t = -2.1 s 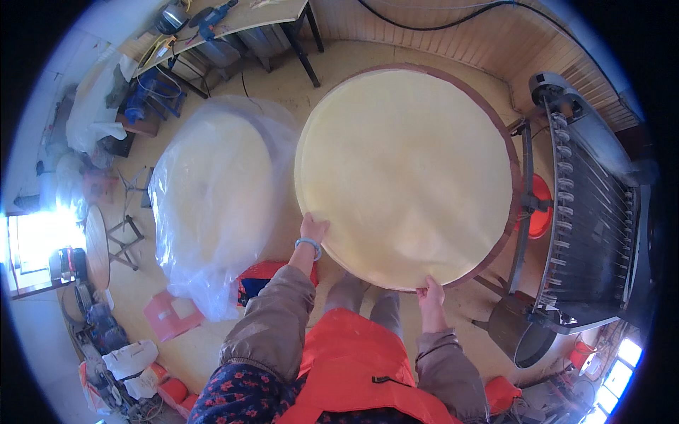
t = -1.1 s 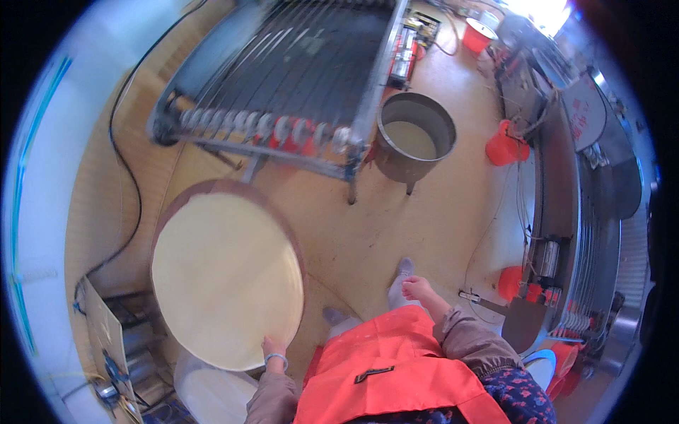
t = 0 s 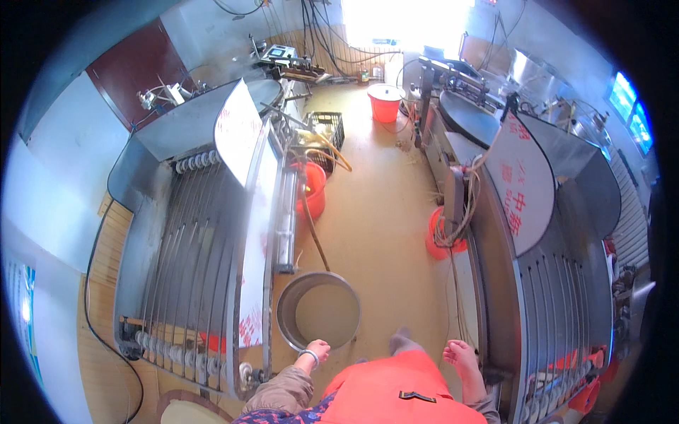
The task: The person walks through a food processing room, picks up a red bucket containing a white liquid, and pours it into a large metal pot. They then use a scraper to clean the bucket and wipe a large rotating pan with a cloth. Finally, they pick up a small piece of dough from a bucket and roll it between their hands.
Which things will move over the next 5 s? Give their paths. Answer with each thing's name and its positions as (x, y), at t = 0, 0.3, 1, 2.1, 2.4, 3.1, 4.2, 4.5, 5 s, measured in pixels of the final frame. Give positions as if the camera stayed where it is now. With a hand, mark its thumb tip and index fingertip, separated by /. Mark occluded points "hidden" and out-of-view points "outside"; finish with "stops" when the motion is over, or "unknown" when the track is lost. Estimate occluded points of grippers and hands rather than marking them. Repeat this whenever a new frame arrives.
left hand: (328, 348)/(328, 345) (332, 313)/(335, 315) (340, 184)/(340, 187) (340, 140)/(341, 142) (343, 130)/(343, 133) (344, 100)/(345, 103) (347, 60)/(348, 62) (367, 58)/(367, 60) (388, 56)/(389, 58)
right hand: (452, 343)/(449, 342) (451, 263)/(447, 263) (404, 137)/(401, 139) (374, 76)/(372, 78) (370, 70)/(370, 72) (349, 62)/(349, 64) (395, 50)/(396, 52) (404, 49)/(403, 51) (405, 52)/(403, 55)

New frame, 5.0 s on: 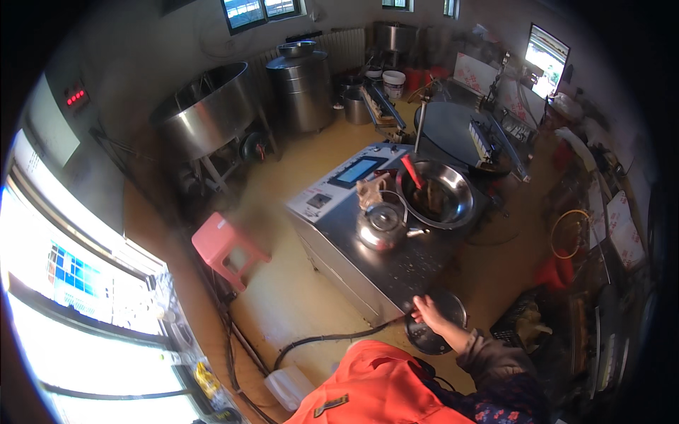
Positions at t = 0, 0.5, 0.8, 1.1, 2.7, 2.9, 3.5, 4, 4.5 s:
left hand: (300, 398)/(300, 396) (258, 324)/(260, 323) (242, 291)/(244, 292) (237, 246)/(238, 248) (293, 121)/(293, 123) (325, 99)/(325, 101) (352, 85)/(352, 86) (371, 82)/(370, 83) (389, 70)/(389, 71)
right hand: (415, 297)/(415, 302) (436, 323)/(428, 329) (438, 340)/(433, 345) (426, 371)/(420, 371) (341, 163)/(338, 163) (352, 137)/(350, 138) (396, 108)/(394, 109) (417, 92)/(416, 93) (426, 79)/(426, 80)

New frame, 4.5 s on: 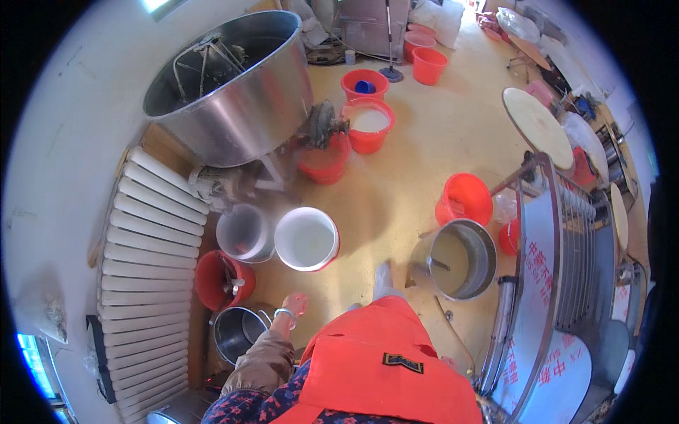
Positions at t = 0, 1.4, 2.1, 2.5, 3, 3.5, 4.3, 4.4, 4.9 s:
red plastic batter bucket with wire handle: (367, 125) (367, 125) (367, 125) (366, 125) (381, 134) (382, 126) (398, 111) (408, 104) (459, 55)
left hand: (306, 300)/(307, 299) (369, 140)/(369, 143) (365, 150)/(361, 157) (360, 148)/(358, 153) (355, 146)/(360, 150) (380, 156)/(390, 157) (384, 142)/(379, 142) (386, 129)/(383, 130) (427, 59)/(428, 60)
right hand: (445, 355)/(443, 358) (450, 131)/(450, 134) (399, 112)/(401, 118) (390, 119)/(390, 125) (418, 144)/(409, 152) (412, 133)/(412, 134) (406, 105)/(408, 108) (414, 96)/(415, 100) (458, 41)/(460, 47)

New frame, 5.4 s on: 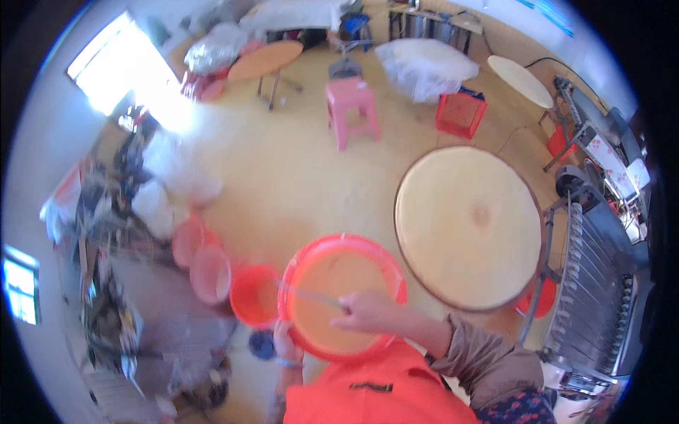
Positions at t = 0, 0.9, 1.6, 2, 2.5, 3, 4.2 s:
red plastic batter bucket with wire handle: (342, 298) (368, 82) (469, 61) (524, 74) (577, 108) (599, 135) (604, 150)
left hand: (291, 324)/(288, 317) (323, 94)/(326, 94) (435, 62)/(438, 65) (502, 78)/(503, 79) (555, 102)/(555, 104) (578, 126)/(578, 127) (593, 137)/(591, 138)
right hand: (333, 322)/(347, 316) (355, 71)/(361, 80) (461, 52)/(462, 59) (524, 73)/(524, 80) (576, 106)/(575, 112) (599, 133)/(598, 137) (605, 150)/(604, 153)

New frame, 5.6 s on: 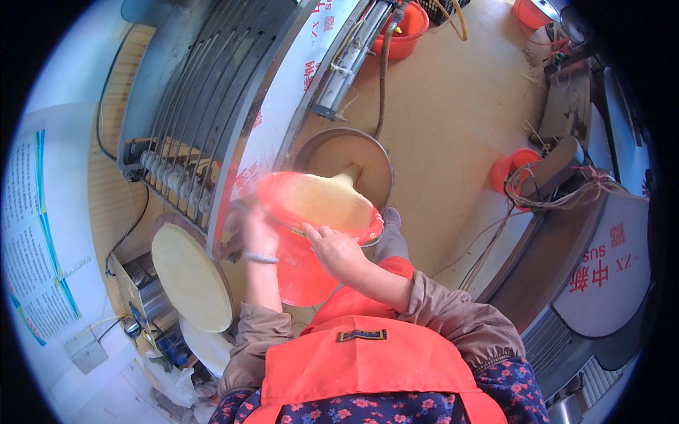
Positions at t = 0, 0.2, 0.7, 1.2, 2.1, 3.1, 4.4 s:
red plastic batter bucket with wire handle: (316, 230) (315, 232) (312, 234) (307, 238) (299, 242) (306, 250) (285, 388)
left hand: (264, 205)/(261, 197) (258, 213)/(257, 204) (256, 221)/(257, 211) (260, 253)/(257, 240) (255, 271)/(253, 261) (265, 280)/(261, 270) (280, 397)/(279, 395)
right hand: (319, 249)/(308, 224) (321, 257)/(306, 231) (309, 279)/(297, 256) (298, 207)/(303, 182) (334, 187)/(355, 197) (339, 220)/(359, 209) (262, 377)/(267, 367)

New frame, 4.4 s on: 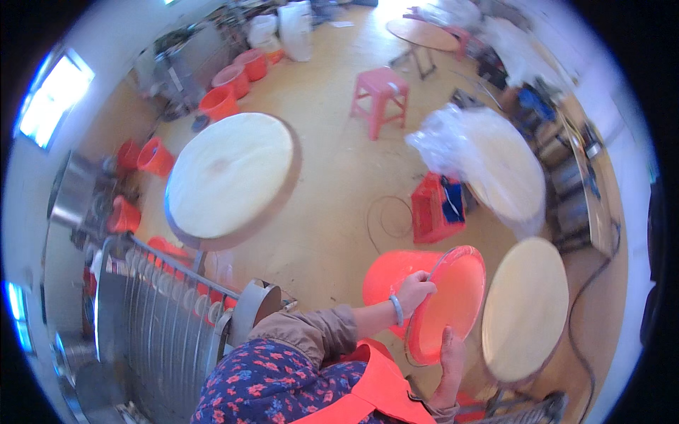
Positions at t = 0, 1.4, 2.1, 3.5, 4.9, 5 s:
red plastic batter bucket with wire handle: (426, 301) (253, 54) (155, 96) (89, 253) (104, 307) (105, 309)
left hand: (434, 288)/(434, 282) (244, 50)/(243, 52) (151, 104)/(150, 107) (93, 261)/(94, 266) (118, 330)/(120, 332) (118, 330)/(121, 331)
right hand: (461, 330)/(454, 322) (263, 34)/(263, 38) (166, 81)/(160, 85) (84, 236)/(85, 249) (94, 302)/(98, 311) (93, 303)/(98, 311)

